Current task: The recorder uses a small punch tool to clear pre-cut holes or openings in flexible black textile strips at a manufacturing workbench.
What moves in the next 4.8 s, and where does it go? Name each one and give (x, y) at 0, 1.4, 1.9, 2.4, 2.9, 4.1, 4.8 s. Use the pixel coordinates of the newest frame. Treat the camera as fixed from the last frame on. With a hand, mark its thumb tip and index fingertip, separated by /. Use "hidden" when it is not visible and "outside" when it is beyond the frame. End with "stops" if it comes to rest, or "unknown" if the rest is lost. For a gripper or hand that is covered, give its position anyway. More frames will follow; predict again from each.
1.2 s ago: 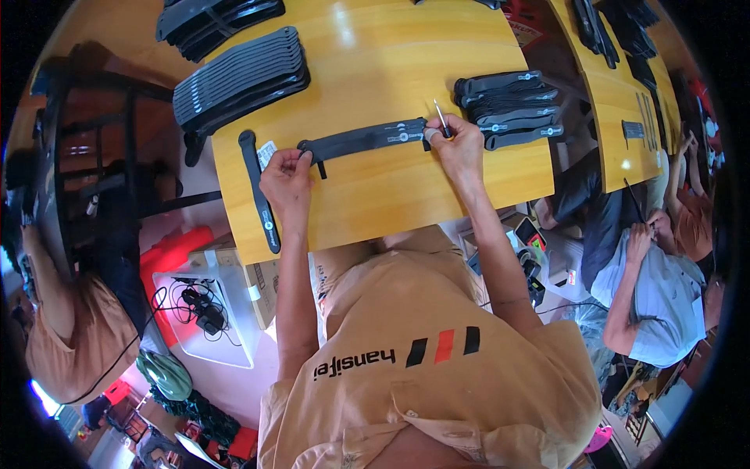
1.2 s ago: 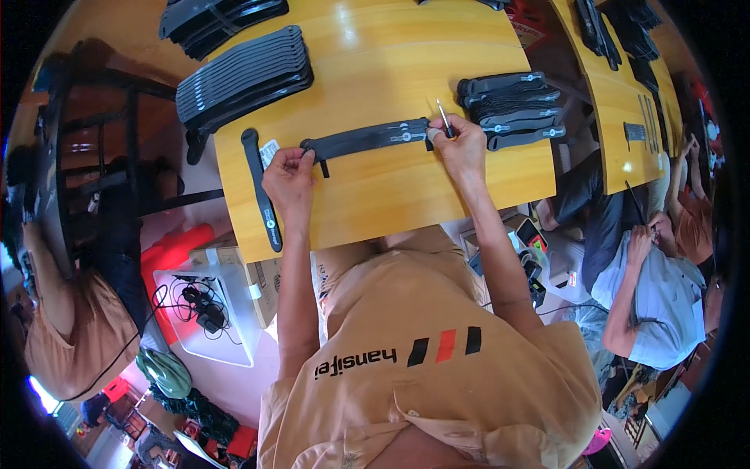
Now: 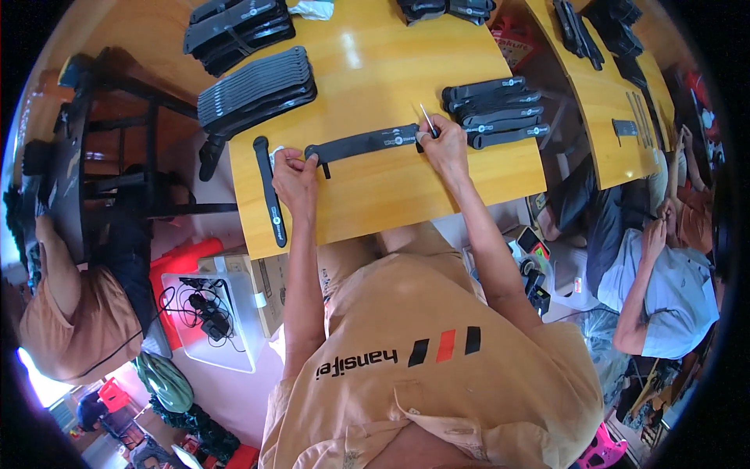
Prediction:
bundle of black straps: (270, 191) (270, 191) (270, 191) (270, 191) (270, 191) (259, 216) (270, 221)
orange-handled punch tool: (432, 129) hidden hidden hidden hidden hidden (391, 241)
left hand: (311, 156)/(301, 157) (376, 173)/(349, 138) outside/(410, 453) (240, 374)/(292, 315) (250, 279)/(286, 251) (278, 225)/(274, 227) (307, 220)/(313, 207)
right hand: (424, 132)/(427, 133) (425, 160)/(423, 135) (428, 150)/(430, 128) (430, 152)/(434, 137) (430, 160)/(431, 140) (383, 222)/(373, 207) (373, 223)/(349, 202)

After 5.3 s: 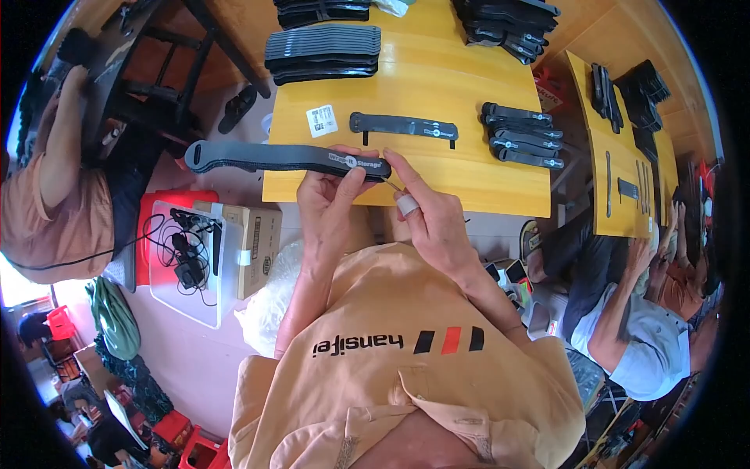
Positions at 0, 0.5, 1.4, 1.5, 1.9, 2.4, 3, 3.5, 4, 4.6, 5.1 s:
bundle of black straps: (287, 157) (284, 166) (348, 221) (306, 188) (286, 161) (306, 135) (342, 154) (364, 158) (360, 154) (386, 185) (406, 180)
orange-handled punch tool: (400, 193) (398, 193) (388, 187) (392, 181) (393, 179) (390, 191) (410, 197) (429, 204) (422, 199) hidden hidden
left hand: (359, 168)/(354, 150) (365, 171)/(360, 152) (376, 181)/(368, 159) (367, 174)/(359, 155) (358, 174)/(354, 154) (349, 169)/(354, 159) (365, 185)/(369, 197) (381, 203)/(384, 215) (391, 212)/(387, 224) (404, 254)/(401, 261) (394, 228)/(393, 243)
right hand: (407, 200)/(393, 152) (408, 206)/(393, 152) (395, 178)/(391, 145) (392, 180)/(387, 147) (393, 182)/(377, 157) (396, 200)/(380, 173) (407, 207)/(378, 183) (401, 207)/(391, 187) (396, 211)/(391, 204) (440, 165)/(442, 157) (412, 238)/(414, 227)

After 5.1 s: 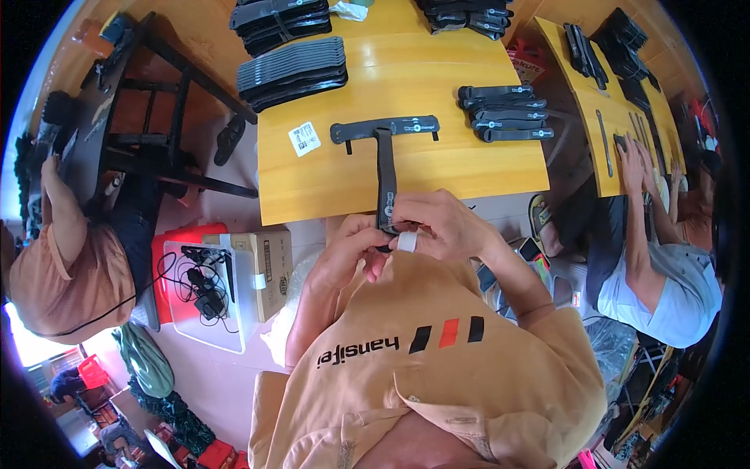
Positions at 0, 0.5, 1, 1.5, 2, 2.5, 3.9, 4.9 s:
bundle of black straps: (386, 182) (402, 175) (310, 214) (285, 163) stops
black strap with white logo: hidden hidden (570, 45) (510, 71) (375, 213) (390, 178) (385, 137) (386, 135)
orange-handled punch tool: hidden (430, 232) (580, 95) (529, 143) (447, 213) (470, 161) (459, 133) (456, 132)
left hand: (385, 230)/(388, 245) (392, 211)/(391, 242) (285, 268)/(289, 292) (287, 202)/(319, 226) (383, 216)/(377, 198) (345, 190)/(348, 194) (340, 143)/(334, 145) (340, 140)/(333, 143)
right hand: (404, 236)/(405, 226) (418, 173)/(416, 188) (612, 60)/(610, 78) (547, 108)/(539, 86) (424, 218)/(412, 213) (449, 166)/(442, 159) (441, 136)/(440, 131) (442, 134)/(441, 129)

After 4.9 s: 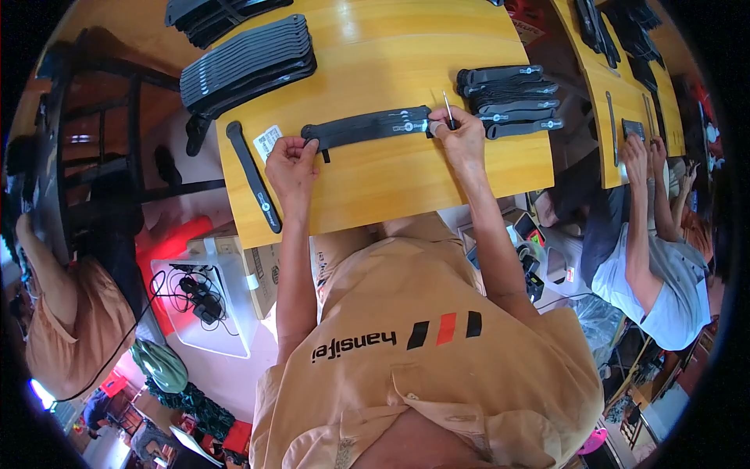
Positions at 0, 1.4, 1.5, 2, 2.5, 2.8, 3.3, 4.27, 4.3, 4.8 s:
bundle of black straps: (253, 176) (253, 176) (253, 176) (253, 176) (253, 176) (253, 176) (253, 176) (280, 199) (280, 200) (260, 205)
black strap with white logo: (368, 130) (368, 130) (366, 130) (367, 134) (364, 146) (364, 141) (360, 149) stops
orange-handled punch tool: (451, 121) (449, 119) (448, 118) (446, 115) hidden hidden hidden (385, 267) (386, 266) (370, 235)
left hand: (314, 140)/(306, 143) (313, 141)/(303, 144) (311, 141)/(298, 143) (310, 139)/(296, 140) (352, 154)/(327, 121) (366, 163)/(340, 123) (340, 160)/(301, 132) (318, 210)/(318, 198) (320, 212)/(322, 197) (300, 214)/(308, 198)
right hand: (435, 123)/(433, 117) (434, 122)/(433, 118) (434, 122)/(434, 118) (435, 118)/(434, 117) (425, 136)/(424, 111) (412, 146)/(418, 113) (411, 142)/(419, 110) (343, 235)/(341, 217) (348, 234)/(345, 217) (380, 232)/(353, 211)

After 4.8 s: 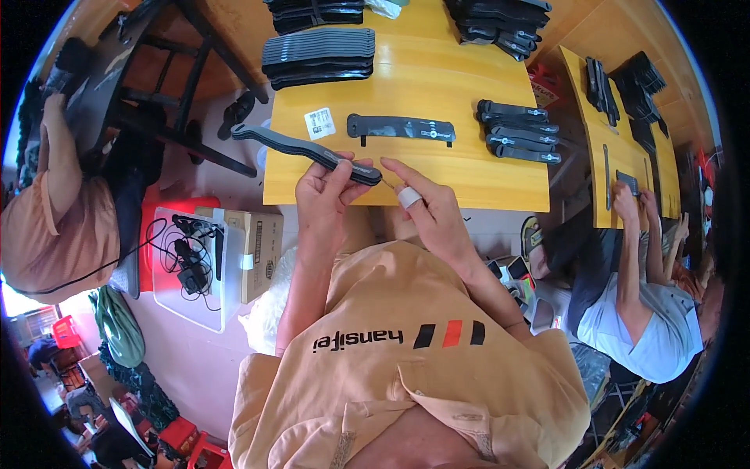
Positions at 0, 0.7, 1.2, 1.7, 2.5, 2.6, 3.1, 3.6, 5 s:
bundle of black straps: (307, 150) (286, 161) (289, 155) (348, 233) (360, 232) (320, 199) (369, 230) (302, 122) (344, 137)
orange-handled punch tool: (396, 191) (395, 189) (395, 188) (397, 207) (388, 187) (398, 206) (381, 183) (382, 182) (388, 191)
left hand: (342, 161)/(350, 154) (361, 171)/(351, 156) (356, 170)/(348, 157) (376, 186)/(366, 166) (372, 182)/(365, 162) (366, 178)/(363, 159) (366, 184)/(368, 165) (337, 146)/(348, 143) (374, 182)/(370, 202)

